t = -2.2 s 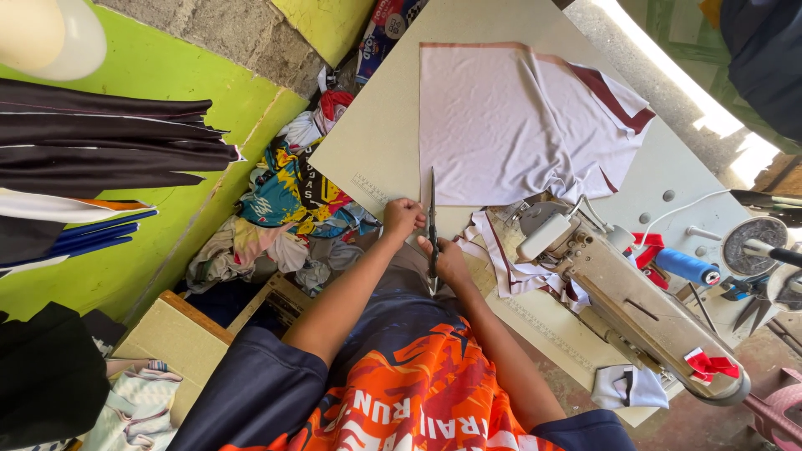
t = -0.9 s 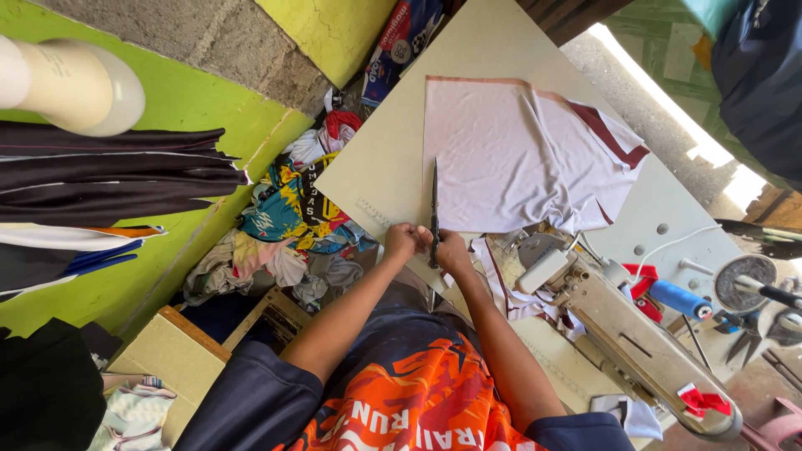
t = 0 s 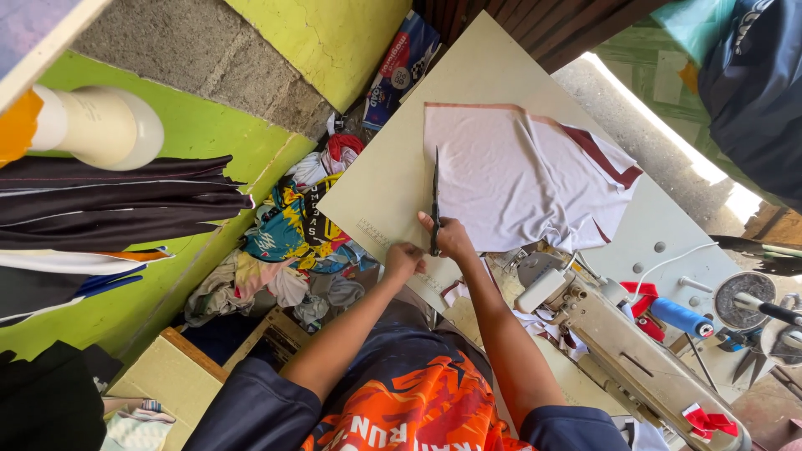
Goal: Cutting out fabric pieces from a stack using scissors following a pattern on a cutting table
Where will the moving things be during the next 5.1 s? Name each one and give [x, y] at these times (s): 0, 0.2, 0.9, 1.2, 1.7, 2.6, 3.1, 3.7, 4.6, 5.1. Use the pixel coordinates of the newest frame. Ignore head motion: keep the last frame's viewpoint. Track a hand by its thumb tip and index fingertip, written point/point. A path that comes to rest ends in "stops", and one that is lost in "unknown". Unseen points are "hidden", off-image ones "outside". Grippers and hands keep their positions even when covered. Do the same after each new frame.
black tailor's scissors: [435, 207] [435, 204] [436, 187] [437, 173] [437, 161] [441, 255] [446, 300] [442, 290] [441, 286] [443, 272]
right hand: [417, 214]/[430, 237] [418, 209]/[429, 234] [419, 191]/[430, 216] [419, 175]/[431, 203] [419, 163]/[431, 189] [430, 271]/[438, 293] [436, 311]/[440, 332] [427, 302]/[437, 319] [423, 299]/[434, 317] [427, 279]/[437, 298]

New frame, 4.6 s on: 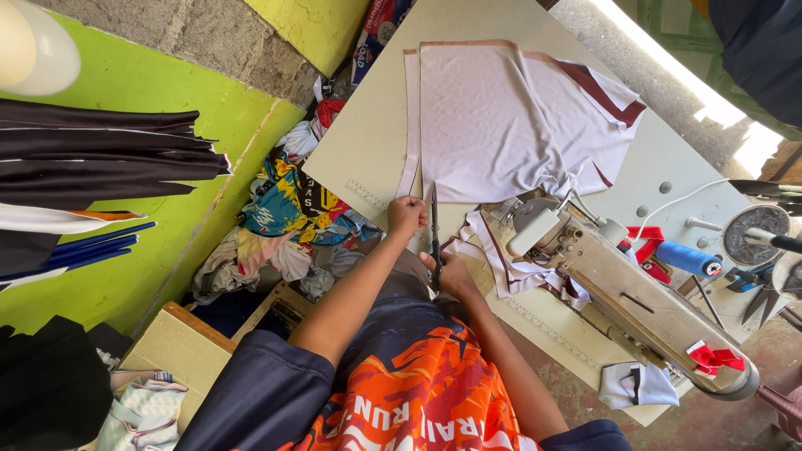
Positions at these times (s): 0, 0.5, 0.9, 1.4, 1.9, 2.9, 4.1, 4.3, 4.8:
black tailor's scissors: [435, 242] [437, 227] [435, 222] [436, 207] [435, 200] [436, 167] [435, 135] [435, 127] [434, 116]
right hand: [417, 255]/[430, 274] [421, 236]/[433, 254] [418, 232]/[433, 252] [417, 216]/[430, 236] [415, 207]/[427, 228] [419, 176]/[432, 201] [417, 138]/[430, 166] [416, 132]/[430, 160] [413, 120]/[428, 149]

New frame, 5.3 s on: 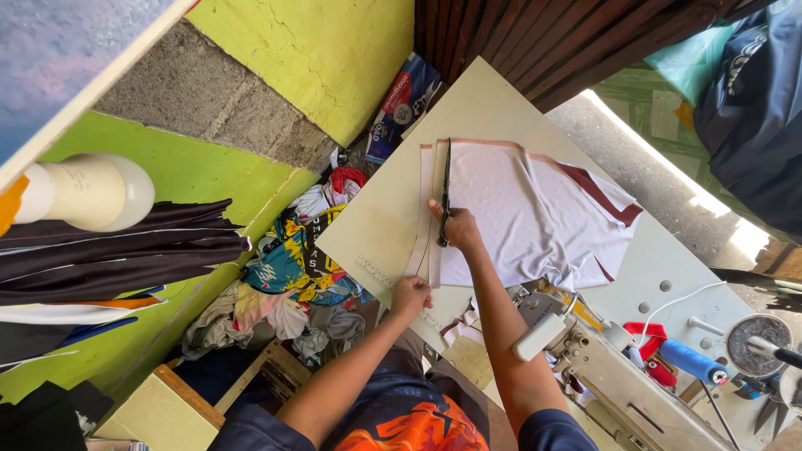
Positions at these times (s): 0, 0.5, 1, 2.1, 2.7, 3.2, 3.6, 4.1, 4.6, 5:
black tailor's scissors: [446, 198] [446, 235] [455, 352] [451, 327] [452, 312] [454, 295] [454, 292] [456, 276] [456, 257] [455, 251]
right hand: [427, 200]/[438, 226] [431, 244]/[439, 265] [447, 364]/[450, 383] [435, 337]/[446, 358] [438, 320]/[449, 340] [438, 304]/[446, 324] [436, 303]/[444, 323] [440, 285]/[448, 306] [439, 265]/[451, 288] [438, 258]/[448, 282]

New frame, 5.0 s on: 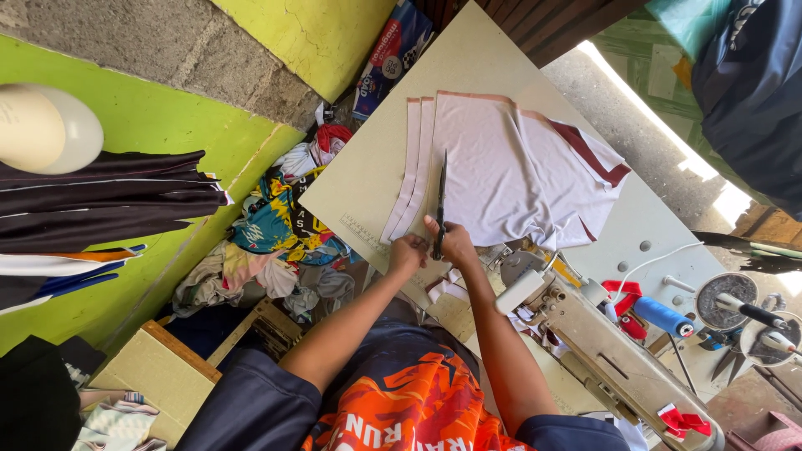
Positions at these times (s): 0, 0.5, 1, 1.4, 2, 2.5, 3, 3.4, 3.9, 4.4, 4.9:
black tailor's scissors: [440, 209] [440, 201] [440, 185] [441, 180] [445, 164] [446, 156] [447, 149] [445, 215] [471, 364] [514, 421] [527, 434]
narrow white fabric strip: [411, 170] [411, 170] [411, 170] [411, 170] [411, 170] [411, 170] [411, 170] [410, 162] [393, 185] hidden hidden
narrow white fabric strip: [424, 170] [424, 170] [424, 170] [424, 170] [424, 170] [424, 170] [424, 170] [423, 162] [405, 186] hidden hidden
narrow white fabric strip: hidden hidden [436, 168] [436, 167] [439, 162] [439, 160] [437, 170] [437, 164] [421, 191] hidden hidden
bunch of white and maroon fabric strips: [519, 318] [519, 318] [519, 318] [519, 318] [519, 318] [519, 318] [519, 318] [519, 318] [519, 318] [531, 383] [559, 363]
left hand: [425, 244]/[427, 245] [425, 244]/[428, 245] [424, 245]/[427, 247] [425, 245]/[427, 248] [426, 245]/[429, 248] [425, 245]/[428, 249] [425, 244]/[428, 249] [422, 222]/[413, 209] [397, 234]/[400, 231] [465, 299]/[472, 296] [543, 351]/[545, 325]
right hand: [423, 216]/[433, 240] [423, 206]/[433, 231] [423, 190]/[434, 215] [425, 183]/[434, 210] [428, 166]/[438, 194] [425, 158]/[436, 184] [425, 154]/[438, 182] [426, 229]/[433, 247] [451, 380]/[464, 390] [488, 441]/[505, 450] [504, 447]/outside

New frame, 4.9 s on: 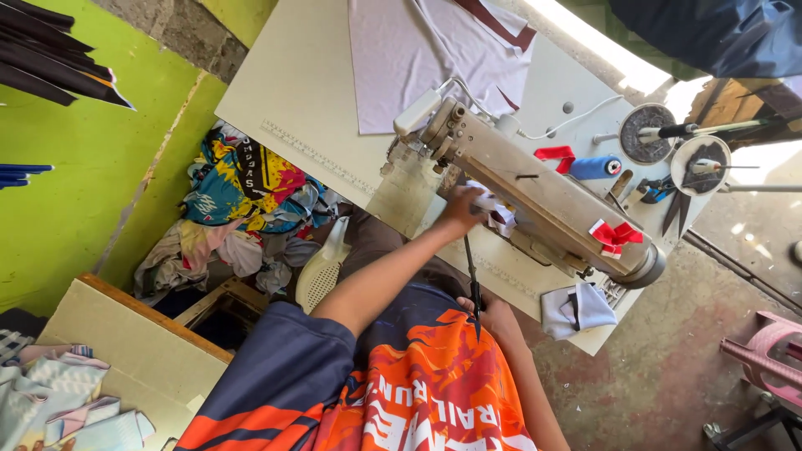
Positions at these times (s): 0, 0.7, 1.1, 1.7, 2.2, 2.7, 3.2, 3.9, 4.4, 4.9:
black tailor's scissors: [474, 286] [409, 234] [391, 212] [387, 209] [360, 188] [355, 187] [354, 186] [325, 158] [318, 155] [318, 153]
white fabric piece with maroon trim: [432, 53] [424, 53] [386, 65] [411, 59] [407, 59] [407, 59] [407, 59] [410, 59] [408, 63] [402, 64]
bunch of white and maroon fabric strips: [494, 209] [469, 211] stops
left hand: [486, 219]/[484, 193] [373, 99]/[367, 64] [367, 86]/[372, 57] [464, 71]/[479, 43] [327, 122]/[332, 104] [327, 143]/[332, 119] [306, 130]/[302, 122] [307, 120]/[313, 135] [317, 125]/[319, 135] [314, 126]/[316, 133]
right hand: [451, 298]/[473, 316] [391, 246]/[407, 260] [372, 222]/[388, 240] [366, 213]/[378, 235] [341, 193]/[351, 221] [335, 193]/[348, 223] [333, 190]/[347, 217] [309, 163]/[316, 194] [298, 161]/[307, 190] [295, 160]/[312, 189]

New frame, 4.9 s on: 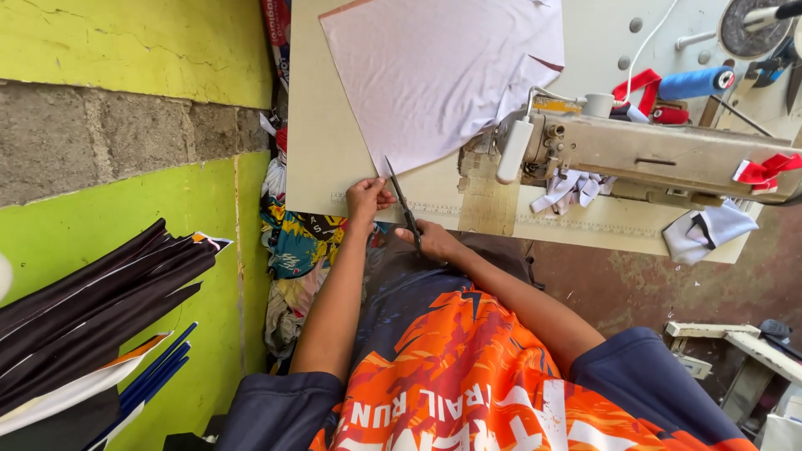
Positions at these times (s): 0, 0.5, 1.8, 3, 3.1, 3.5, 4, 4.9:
black tailor's scissors: [406, 209] [403, 210] [391, 187] [378, 152] [376, 145] [373, 138] [362, 120] [352, 95]
white fabric piece with maroon trim: [441, 73] [438, 69] [441, 61] stops
right hand: [394, 230]/[413, 242] [389, 227]/[411, 240] [377, 206]/[400, 221] [365, 168]/[388, 186] [361, 159]/[386, 178] [359, 152]/[382, 172] [343, 133]/[371, 156] [332, 104]/[360, 132]

